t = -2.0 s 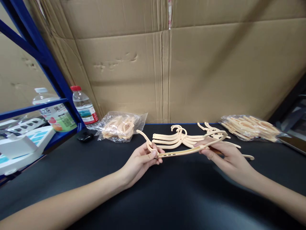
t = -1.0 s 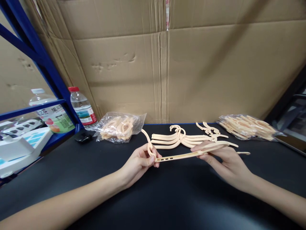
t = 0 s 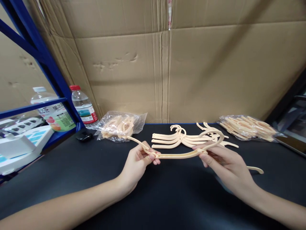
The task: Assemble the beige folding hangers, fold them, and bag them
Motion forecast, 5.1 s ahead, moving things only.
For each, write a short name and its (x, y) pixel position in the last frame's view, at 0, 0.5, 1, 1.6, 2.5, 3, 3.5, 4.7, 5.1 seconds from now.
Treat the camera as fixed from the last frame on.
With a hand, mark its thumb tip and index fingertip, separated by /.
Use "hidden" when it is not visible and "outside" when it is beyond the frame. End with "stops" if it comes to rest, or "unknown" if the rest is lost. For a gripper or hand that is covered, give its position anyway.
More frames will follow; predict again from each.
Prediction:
beige folding hanger: (199, 151) (201, 149) (199, 149) (201, 161) (202, 166) (204, 157) (195, 155) stops
beige hanger end piece: (143, 146) (141, 150) (145, 161) (143, 175) (141, 167) (146, 160) (144, 158) stops
beige hanger end piece: hidden hidden hidden hidden hidden hidden hidden (230, 118) (195, 140)
left hand: (160, 154)/(153, 155) (162, 155)/(156, 156) (183, 201)/(180, 203) (184, 224)/(184, 172) (177, 209)/(179, 165) (176, 197)/(179, 160) (174, 195)/(183, 177) (173, 189)/(183, 180) (184, 186)/(185, 169)
right hand: (200, 154)/(200, 161) (203, 149)/(205, 158) (197, 146)/(204, 142) (193, 152)/(194, 154) (197, 137)/(191, 132) (218, 157)/(218, 157) (228, 127)/(224, 129) (230, 115)/(227, 118) (199, 137)/(200, 138)

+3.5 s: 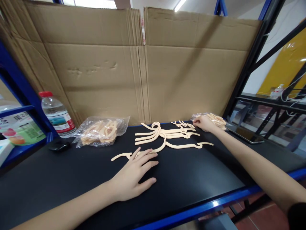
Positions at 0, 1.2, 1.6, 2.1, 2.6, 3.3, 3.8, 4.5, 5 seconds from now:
beige folding hanger: (159, 134) (159, 134) (159, 134) (159, 134) (158, 134) (167, 120) (173, 126) (171, 130) (166, 131)
beige hanger end piece: hidden (194, 115) (167, 134) (144, 152) (138, 151) (125, 144) (124, 137) (128, 138) (125, 141)
left hand: (153, 179)/(161, 165) (152, 174)/(160, 166) (159, 168)/(161, 157) (151, 154)/(152, 159) (148, 153)/(147, 157) (141, 144)/(140, 145) (136, 139)/(133, 141) (138, 145)/(134, 145) (139, 149)/(131, 147)
right hand: (195, 123)/(193, 125) (193, 114)/(192, 116) (169, 131)/(171, 132) (162, 146)/(162, 147) (172, 138)/(172, 138) (179, 126)/(179, 126) (180, 130)/(178, 131) (180, 130)/(176, 131) (179, 132)/(175, 133)

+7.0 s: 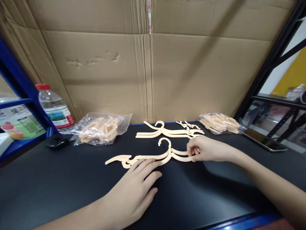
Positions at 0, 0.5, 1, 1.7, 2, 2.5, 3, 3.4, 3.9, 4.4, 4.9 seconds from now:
beige folding hanger: (162, 132) (162, 132) (162, 132) (162, 132) (162, 132) (162, 132) (162, 132) (162, 132) (162, 132) (162, 132) (174, 121)
beige hanger end piece: hidden hidden hidden hidden hidden (191, 125) (196, 122) (185, 122) (144, 159) (139, 155) (125, 142)
left hand: (152, 187)/(164, 179) (156, 191)/(164, 178) (156, 191)/(165, 173) (156, 188)/(164, 166) (155, 187)/(164, 167) (155, 186)/(164, 169) (154, 186)/(164, 170) (156, 180)/(165, 167) (157, 164)/(153, 168) (151, 159)/(148, 166) (142, 149)/(140, 152)
right hand: (195, 159)/(191, 160) (191, 162)/(186, 153) (188, 156)/(187, 153) (188, 155)/(187, 152) (199, 129)/(198, 129) (196, 127)/(198, 128) (197, 123)/(199, 124) (194, 126)/(191, 126) (156, 170)/(157, 170) (175, 136)/(175, 138) (186, 132)/(184, 129)

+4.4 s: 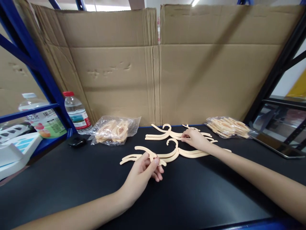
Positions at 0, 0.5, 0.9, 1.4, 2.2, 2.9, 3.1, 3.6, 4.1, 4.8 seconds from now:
beige folding hanger: (170, 134) (181, 123) (189, 131) (190, 135) (185, 141) (187, 128) (181, 137) (180, 155) (180, 151) (180, 150)
beige hanger end piece: (151, 154) (139, 142) (136, 135) (139, 138) (137, 142) (132, 140) (135, 157) (135, 163) (139, 154) (139, 153)
left hand: (162, 158)/(159, 164) (154, 148)/(152, 151) (148, 141)/(147, 143) (149, 145)/(147, 147) (149, 152)/(142, 152) (154, 153)/(148, 157) (172, 201)/(178, 191) (172, 207)/(177, 177) (169, 190)/(175, 167) (166, 180)/(176, 168)
right hand: (182, 138)/(182, 139) (194, 134)/(191, 131) (198, 142)/(195, 140) (198, 144)/(196, 141) (197, 149)/(193, 147) (197, 146)/(194, 142) (194, 150)/(193, 150) (201, 160)/(199, 163) (201, 155)/(199, 157) (202, 128)/(199, 129)

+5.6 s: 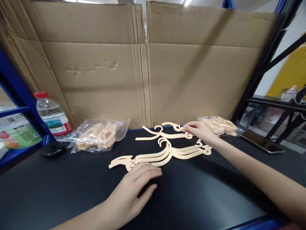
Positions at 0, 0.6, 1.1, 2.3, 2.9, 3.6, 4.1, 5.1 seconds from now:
beige folding hanger: (160, 134) (160, 134) (161, 132) (177, 133) (179, 135) (167, 135) (168, 126) (175, 159)
beige hanger end piece: (175, 126) (142, 161) (136, 160) (122, 144) (123, 148) (115, 150) (115, 149) (124, 166)
left hand: (154, 184)/(164, 176) (153, 163)/(151, 170) (150, 165)/(149, 169) (133, 151)/(131, 153) (136, 157)/(128, 159) (134, 159)/(124, 159) (137, 155)/(130, 160) (151, 189)/(162, 173)
right hand: (184, 126)/(184, 132) (180, 135)/(177, 136) (179, 135)/(180, 136) (192, 138)/(190, 139) (190, 140)/(188, 141) (188, 142)/(186, 143) (189, 140)/(188, 141) (204, 159)/(201, 161)

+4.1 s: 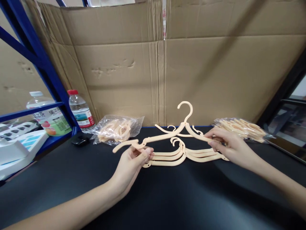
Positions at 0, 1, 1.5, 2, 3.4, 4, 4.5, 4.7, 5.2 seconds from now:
beige folding hanger: (185, 124) (190, 159) (187, 155) stops
beige hanger end piece: (131, 143) (138, 160) (139, 158) (140, 160) (136, 161) stops
beige hanger end piece: hidden (198, 129) (198, 129) (198, 129) (198, 129) (195, 128) (172, 148) (160, 157) (148, 153)
left hand: (153, 150)/(146, 155) (165, 185)/(176, 172) (166, 185)/(175, 166) (166, 186)/(178, 177) (167, 189)/(182, 190) (168, 193)/(182, 194) (175, 173)/(173, 160) (172, 168)/(170, 170) (161, 160)/(156, 165)
right hand: (208, 140)/(206, 141) (223, 163)/(220, 164) (219, 156)/(216, 158) (214, 149)/(213, 151) (213, 134)/(211, 136) (193, 126)/(195, 125) (171, 150)/(171, 150) (163, 154)/(164, 155) (186, 135)/(186, 137)

